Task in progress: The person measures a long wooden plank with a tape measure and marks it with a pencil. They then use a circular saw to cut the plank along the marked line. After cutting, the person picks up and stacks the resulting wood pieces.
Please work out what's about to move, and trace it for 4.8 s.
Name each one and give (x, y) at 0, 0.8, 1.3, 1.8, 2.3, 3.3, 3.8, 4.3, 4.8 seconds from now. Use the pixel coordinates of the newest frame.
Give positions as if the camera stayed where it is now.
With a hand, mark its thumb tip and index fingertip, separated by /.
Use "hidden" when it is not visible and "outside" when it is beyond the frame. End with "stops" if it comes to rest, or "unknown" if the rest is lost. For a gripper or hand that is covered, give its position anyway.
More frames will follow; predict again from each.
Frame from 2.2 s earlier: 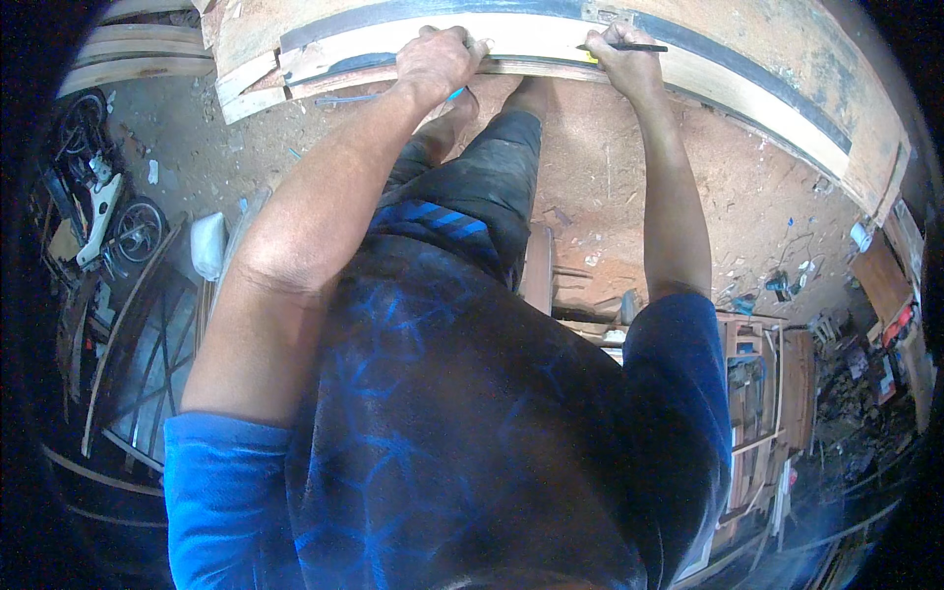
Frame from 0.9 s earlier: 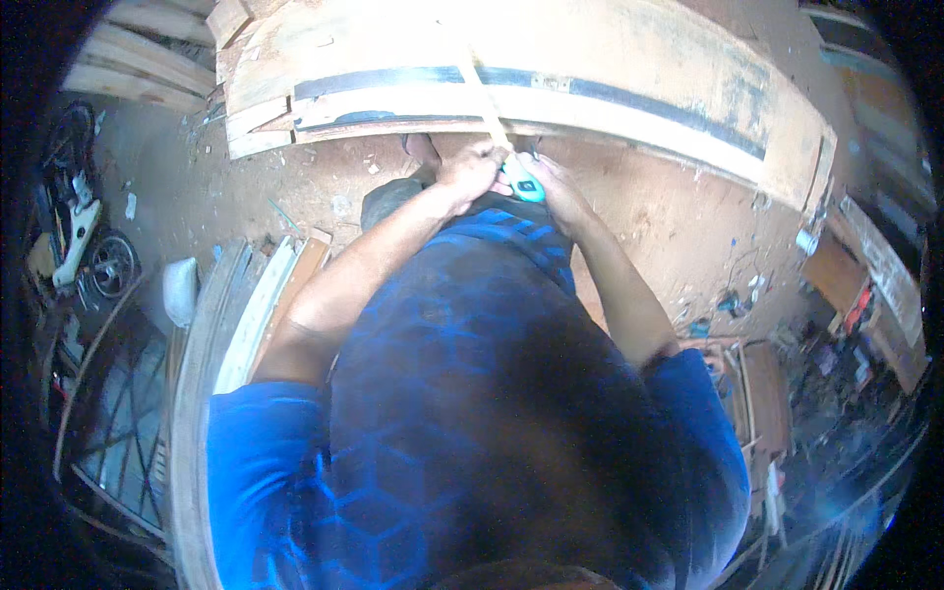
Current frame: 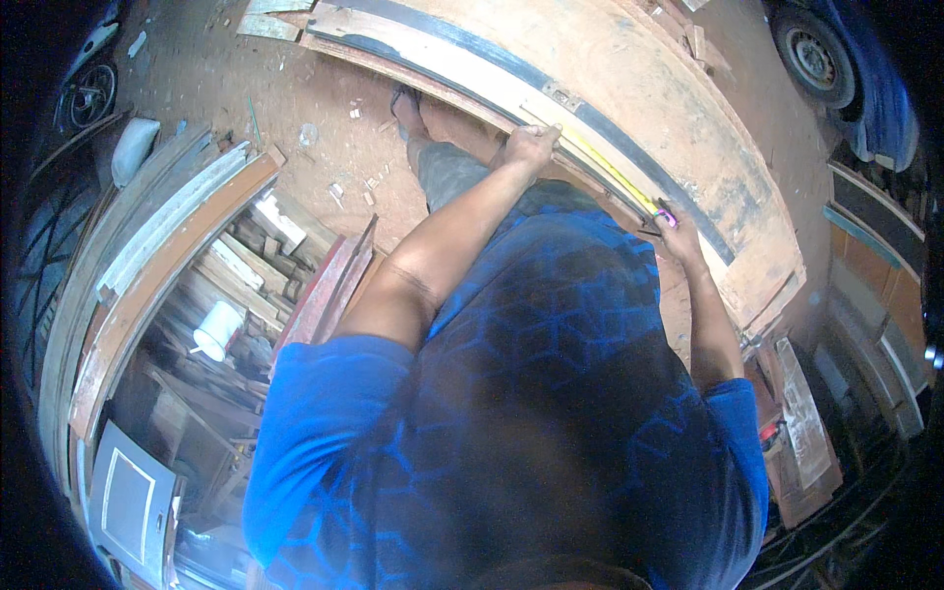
tape measure with yellow blade: (665, 215) (664, 215) (663, 215) (654, 214) (579, 138) (537, 93) (529, 96) (531, 99) (630, 167)
black pencil: (649, 232) (651, 238) (650, 238) (623, 213) (587, 182) hidden hidden hidden hidden
left hand: (558, 130)/(552, 143) (560, 126)/(550, 141) (560, 125)/(546, 143) (548, 124)/(543, 133) (412, 35)/(417, 42) (413, 32)/(401, 51) (413, 32)/(406, 54) (413, 34)/(406, 55) (415, 38)/(393, 53)
right hand: (658, 217)/(660, 200) (657, 216)/(659, 201) (655, 219)/(659, 203) (646, 218)/(646, 202) (579, 144)/(581, 129) (535, 100)/(546, 84) (522, 100)/(537, 85) (521, 103)/(535, 86) (621, 177)/(632, 155)

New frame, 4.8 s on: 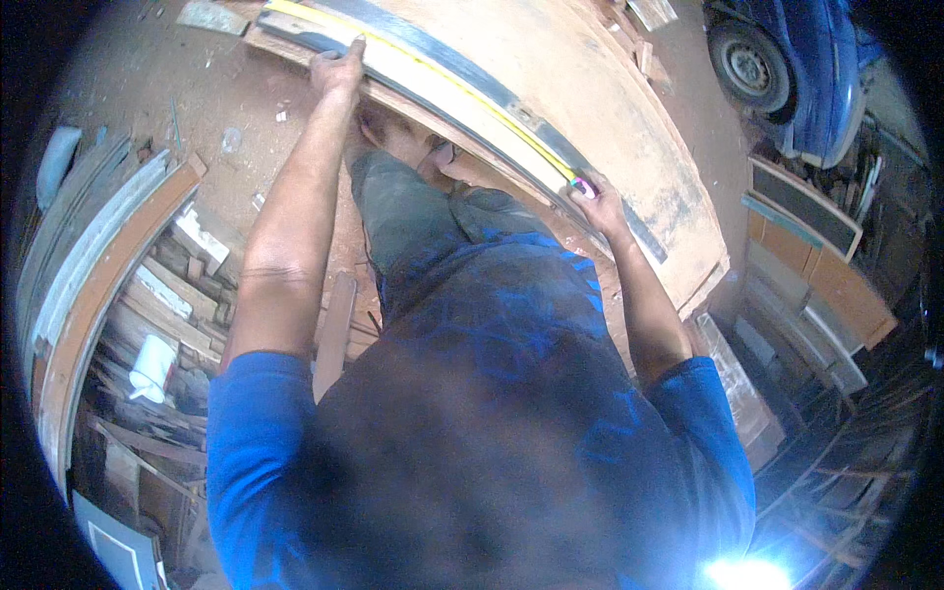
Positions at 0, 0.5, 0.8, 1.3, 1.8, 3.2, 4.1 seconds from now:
left hand: (367, 43)/(337, 58) (362, 45)/(335, 50) (359, 48)/(332, 51) (364, 49)/(347, 52) (412, 62)/(412, 69) (420, 69)/(399, 78) (411, 67)/(396, 76)

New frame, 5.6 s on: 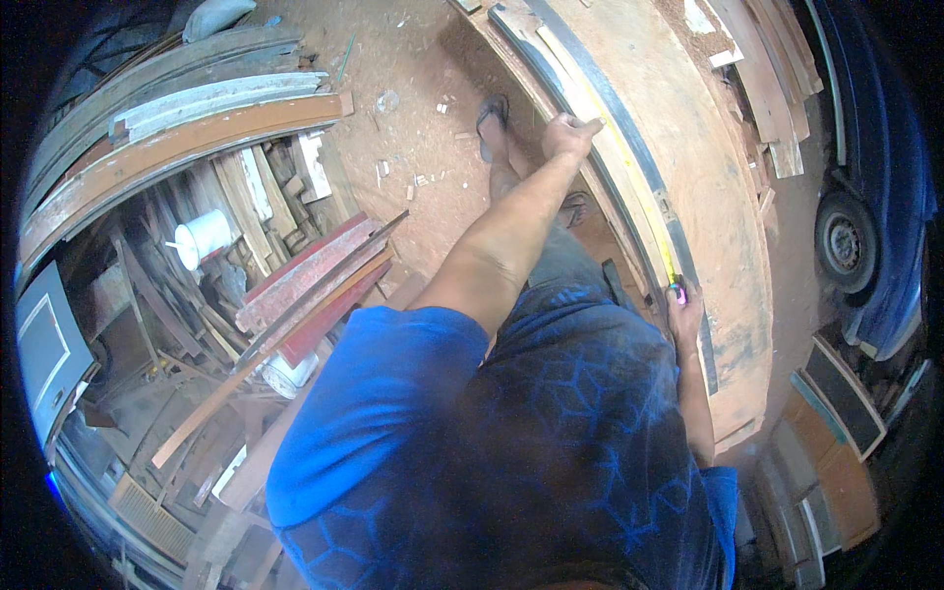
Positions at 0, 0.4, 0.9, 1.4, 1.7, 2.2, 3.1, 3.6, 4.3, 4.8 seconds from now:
tape measure with yellow blade: (679, 292) (679, 292) (674, 293) (665, 293) stops
black pencil: hidden hidden hidden (694, 336) (694, 336) (694, 336) (703, 319) (708, 309) stops

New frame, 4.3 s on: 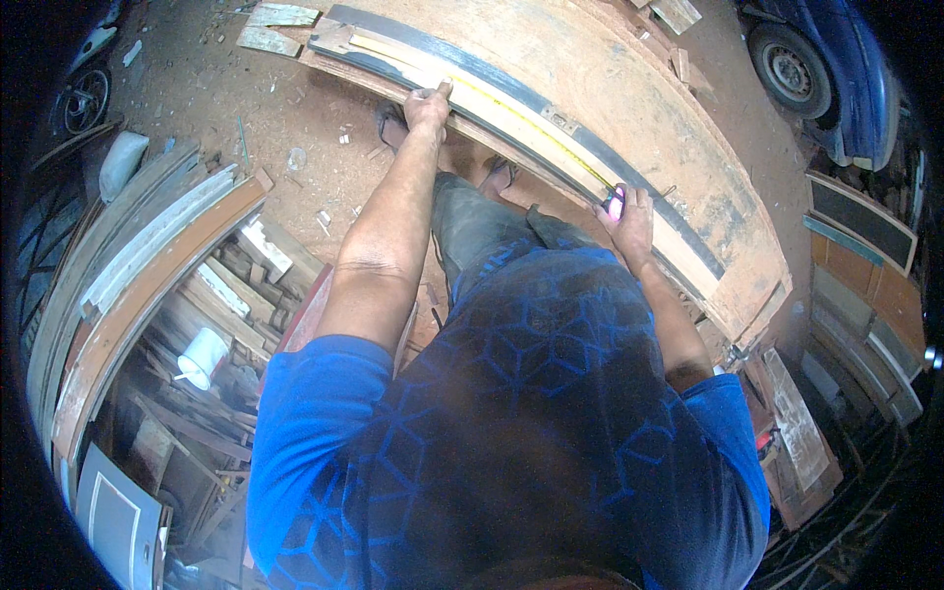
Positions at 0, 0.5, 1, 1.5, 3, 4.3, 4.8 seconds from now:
tape measure with yellow blade: (615, 204) (615, 203) (614, 201) (613, 198) (682, 146) stops
black pencil: (664, 195) (663, 192) (662, 191) (661, 190) (694, 198) (688, 189) (688, 189)
left hand: (449, 82)/(440, 94) (448, 81)/(440, 94) (451, 82)/(440, 94) (448, 84)/(440, 96) (377, 150)/(361, 156) (538, 120)/(537, 95) (574, 160)/(586, 132)
right hand: (600, 209)/(622, 187) (599, 210)/(621, 187) (599, 210)/(621, 188) (599, 208)/(615, 184) (688, 170)/(701, 172) unknown

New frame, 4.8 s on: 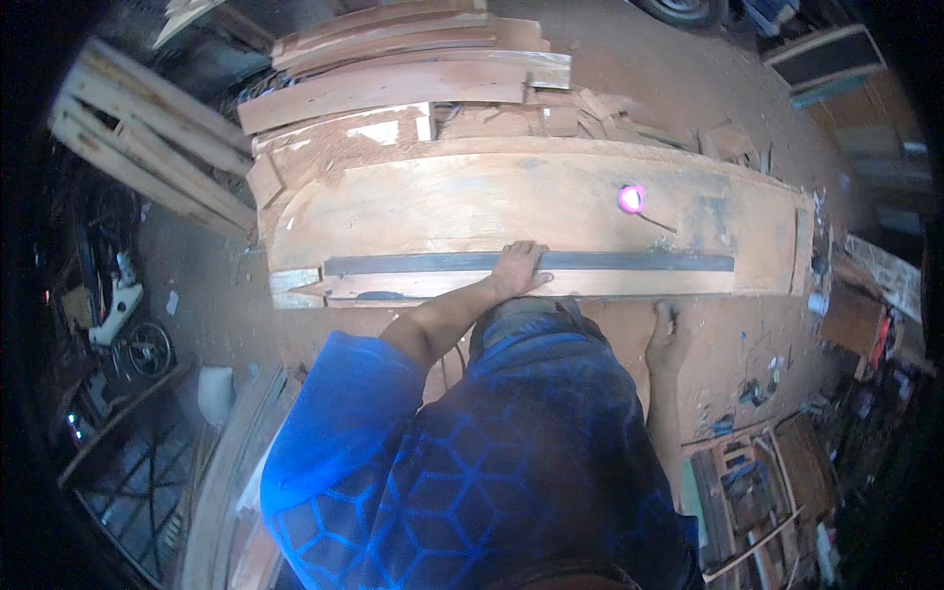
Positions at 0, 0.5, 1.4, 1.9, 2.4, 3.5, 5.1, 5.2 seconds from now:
white power strip: hidden hidden hidden (773, 375) (773, 375) (773, 375) (793, 360) (796, 359)
left hand: (550, 280)/(547, 250) (589, 303)/(610, 255) (677, 292)/(709, 253) (758, 298)/(764, 288) (785, 327)/(782, 316) (798, 358)/(795, 353) (797, 365)/(796, 362) (799, 364)/(798, 361)
right hand: (664, 310)/(663, 309) (621, 444)/(608, 444) (647, 440)/(634, 439) (676, 423)/(665, 423) (684, 406)/(680, 402) (727, 434)/(723, 434) (784, 381)/(783, 381) (788, 382)/(786, 381)

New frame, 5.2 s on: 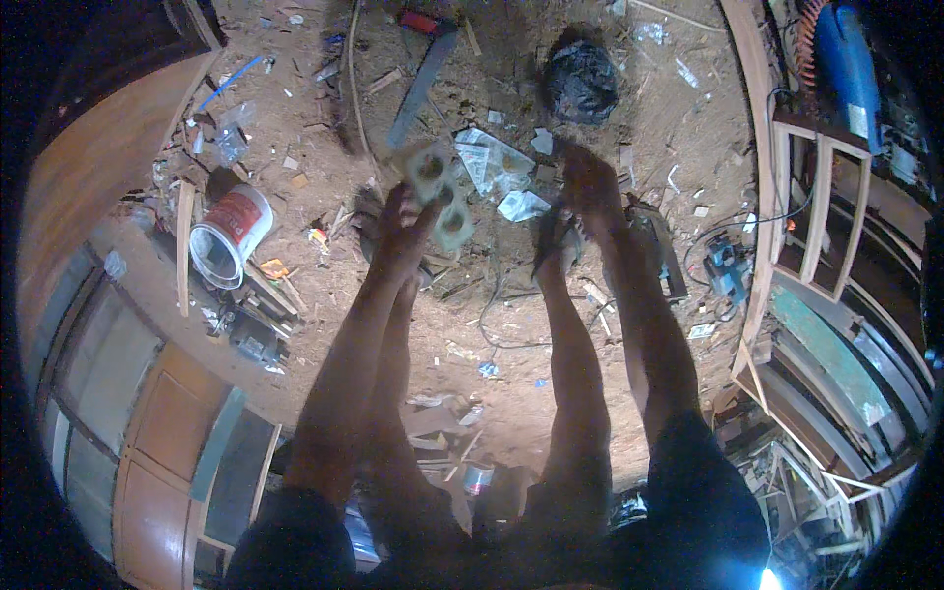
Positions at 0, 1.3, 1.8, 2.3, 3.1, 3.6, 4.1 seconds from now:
white power strip: (438, 195) (415, 199) (431, 204) (269, 215) (271, 193) (271, 193) hidden
black power plug with cord: hidden (382, 180) (400, 202) (258, 244) hidden hidden hidden
metal try square with red handle: (425, 81) (425, 81) (425, 81) (417, 96) (460, 200) (431, 265) hidden
circular saw: (655, 248) (655, 248) (655, 248) (655, 248) (655, 248) (644, 250) (675, 391)
left hand: (448, 204)/(431, 178) (386, 216)/(373, 183) (414, 235)/(384, 191) (257, 241)/(234, 239) (459, 250)/(445, 246) (439, 319)/(425, 325) (555, 425)/(547, 411)
right hand: (566, 156)/(563, 142) (384, 193)/(407, 183) (389, 209)/(411, 211) (417, 79)/(410, 62) (585, 249)/(588, 241) (620, 284)/(628, 281) (666, 430)/(649, 417)

